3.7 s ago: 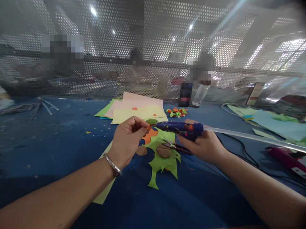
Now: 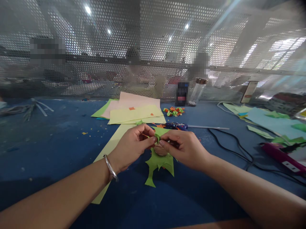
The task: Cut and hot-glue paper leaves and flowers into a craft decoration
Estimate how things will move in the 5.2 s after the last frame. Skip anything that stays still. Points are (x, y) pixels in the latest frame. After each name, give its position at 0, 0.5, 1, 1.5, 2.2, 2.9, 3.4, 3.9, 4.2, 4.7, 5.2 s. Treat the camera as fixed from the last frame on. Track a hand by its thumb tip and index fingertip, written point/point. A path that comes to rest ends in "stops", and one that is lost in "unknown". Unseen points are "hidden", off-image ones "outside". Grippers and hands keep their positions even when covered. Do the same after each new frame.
blue hot glue gun: (177, 127) (177, 127) (177, 127) (177, 127) (177, 127) (177, 127) (177, 127) (177, 127) (179, 127) (196, 98) (210, 88)
small orange paper flower with green leaves: (158, 138) (158, 136) (160, 136) (160, 136) (160, 136) (157, 138) (155, 137) (152, 135) (151, 132) stops
left hand: (160, 138)/(154, 138) (160, 136)/(157, 136) (161, 135)/(159, 137) (161, 134)/(159, 136) (160, 135)/(160, 131) (156, 139)/(159, 135) (156, 141)/(158, 134) (152, 133)/(147, 130) (147, 131)/(145, 130) (147, 131)/(145, 126) (148, 131)/(146, 127)
right hand: (162, 143)/(162, 148) (163, 142)/(163, 147) (163, 142)/(163, 146) (163, 141)/(164, 144) (164, 140)/(165, 144) (161, 144)/(161, 144) (164, 141)/(163, 141) (184, 131)/(191, 134) (182, 132)/(188, 133) (200, 105)/(199, 107) (211, 98)/(209, 102)

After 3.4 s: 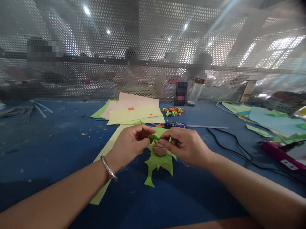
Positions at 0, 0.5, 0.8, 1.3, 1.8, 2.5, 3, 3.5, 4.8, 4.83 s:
blue hot glue gun: (176, 125) (176, 125) (177, 126) (193, 98) (205, 89) (176, 121) (170, 127) stops
small orange paper flower with green leaves: (154, 137) (151, 135) (149, 132) stops
left hand: (155, 141)/(157, 134) (151, 133)/(146, 130) (146, 131)/(144, 130) (146, 131)/(144, 127) (147, 131)/(145, 127) (145, 131)/(143, 128) (145, 131)/(144, 129) (145, 131)/(144, 130) stops
right hand: (162, 141)/(162, 141) (183, 131)/(190, 134) (181, 131)/(187, 133) (198, 105)/(197, 107) (208, 97)/(206, 102) (174, 133)/(176, 134) (173, 137)/(181, 140) stops

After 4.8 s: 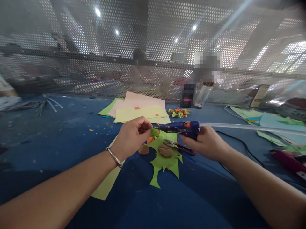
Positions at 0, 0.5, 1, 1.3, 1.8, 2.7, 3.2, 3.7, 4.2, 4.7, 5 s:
blue hot glue gun: (183, 127) (187, 120) (190, 122) (179, 126) (186, 127) stops
small orange paper flower with green leaves: (155, 132) (156, 133) (158, 128) (160, 130) (166, 133) (165, 135) hidden hidden hidden hidden hidden
small dark scissors: (179, 147) (179, 147) (179, 147) (179, 147) (179, 147) (179, 147) (179, 147) (174, 145) (175, 145) (179, 134) (176, 127)
long pale yellow paper strip: (108, 180) (108, 180) (108, 180) (108, 180) (108, 180) (108, 180) (108, 180) (112, 160) (111, 158) (120, 161) (120, 164)
left hand: (152, 132)/(153, 131) (154, 131)/(153, 130) (155, 129)/(152, 127) (156, 130)/(153, 130) (164, 135)/(159, 136) (167, 135)/(161, 139) (150, 128)/(151, 129) (137, 133)/(127, 127) (136, 134)/(128, 128) (146, 134)/(140, 105) (150, 134)/(146, 107)
right hand: (180, 137)/(188, 143) (181, 129)/(192, 139) (186, 126)/(194, 135) (185, 126)/(194, 133) (170, 139)/(171, 145) (168, 141)/(169, 147) (173, 148)/(178, 153) (175, 164)/(189, 166) (182, 151)/(183, 151) (181, 139)/(183, 141) (181, 135)/(183, 134)

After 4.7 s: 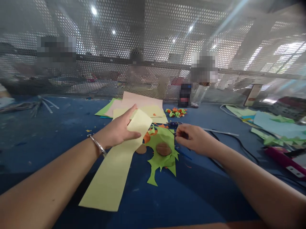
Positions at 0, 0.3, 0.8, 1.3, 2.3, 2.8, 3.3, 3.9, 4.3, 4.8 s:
small dark scissors: (175, 134) (173, 127) (178, 124) (174, 129) (171, 134) stops
long pale yellow paper strip: (117, 161) (117, 164) (129, 172) (130, 177) stops
left hand: (143, 134)/(136, 105) (147, 133)/(142, 107) (162, 149)/(156, 115) (166, 146)/(169, 138) (159, 137)/(159, 136) (159, 136)/(161, 135) (160, 137)/(160, 136) (159, 137)/(160, 136) (160, 137)/(161, 137) (160, 137)/(162, 138)
right hand: (178, 138)/(179, 140) (177, 134)/(179, 133) (171, 127)/(172, 128) (168, 135)/(171, 138) (166, 141)/(169, 140) (167, 139)/(168, 139) (168, 138)/(172, 143) (168, 138)/(174, 144) stops

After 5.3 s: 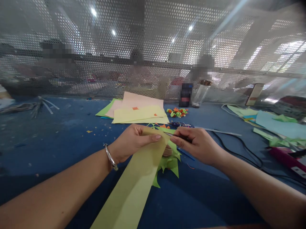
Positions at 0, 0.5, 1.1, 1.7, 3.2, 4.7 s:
small dark scissors: (173, 135) (172, 138) (171, 139) stops
left hand: (163, 137)/(164, 140) (165, 141)/(167, 142) (166, 143)/(169, 144) (167, 145)/(169, 148) (167, 147)/(168, 147) (165, 145)/(168, 146)
right hand: (171, 138)/(178, 146) (169, 141)/(177, 148) (169, 142)/(176, 149) stops

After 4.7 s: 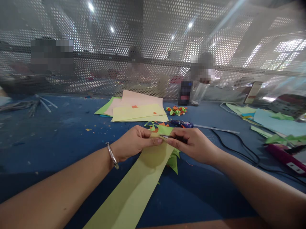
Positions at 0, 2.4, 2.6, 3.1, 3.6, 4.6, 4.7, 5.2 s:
long pale yellow paper strip: (137, 179) hidden (138, 182) (142, 181) stops

